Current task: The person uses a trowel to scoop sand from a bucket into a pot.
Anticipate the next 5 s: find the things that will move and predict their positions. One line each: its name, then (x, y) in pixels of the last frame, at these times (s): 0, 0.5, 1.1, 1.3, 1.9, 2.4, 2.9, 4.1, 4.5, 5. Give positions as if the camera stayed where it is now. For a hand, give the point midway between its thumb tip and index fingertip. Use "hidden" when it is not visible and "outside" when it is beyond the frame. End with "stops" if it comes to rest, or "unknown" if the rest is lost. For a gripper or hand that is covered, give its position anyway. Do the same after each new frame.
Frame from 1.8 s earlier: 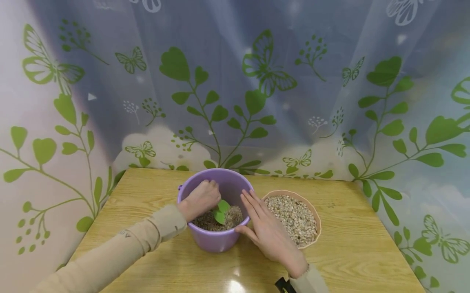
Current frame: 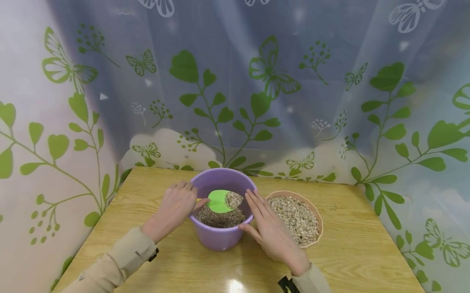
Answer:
green trowel: (217, 201) (215, 198) (235, 187) (248, 187) (282, 198) (291, 199) (279, 191) (213, 191) (206, 206) (214, 211)
left hand: (201, 198) (201, 194) (219, 185) (232, 184) (268, 191) (280, 191) (265, 174) (201, 185) (201, 185) (211, 199)
right hand: (244, 206) (245, 206) (296, 210) (306, 215) (308, 217) unknown

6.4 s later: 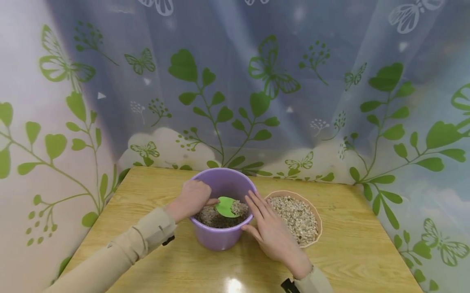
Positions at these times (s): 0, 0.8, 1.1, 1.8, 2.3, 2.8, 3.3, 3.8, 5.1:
green trowel: (224, 205) (212, 197) (209, 196) (214, 194) (244, 189) (272, 192) (275, 195) (280, 195) (249, 183)
left hand: (213, 198) (198, 196) (195, 195) (198, 194) (227, 188) (256, 188) (267, 187) (273, 181) (233, 178)
right hand: (244, 207) (246, 205) (245, 205) (256, 206) (298, 210) (305, 214) (306, 214) (306, 214) (301, 212)

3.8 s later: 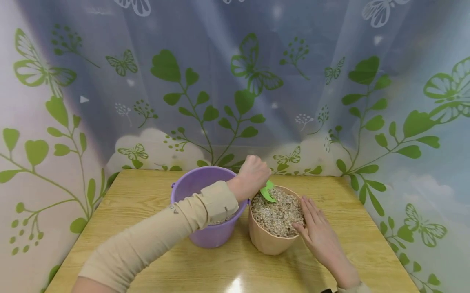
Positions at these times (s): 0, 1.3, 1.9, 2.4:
green trowel: (267, 190) (236, 179) (216, 193) (213, 208)
left hand: (259, 177) (220, 176) (201, 190) (204, 200)
right hand: (293, 208) (288, 206) (244, 200) (232, 201)

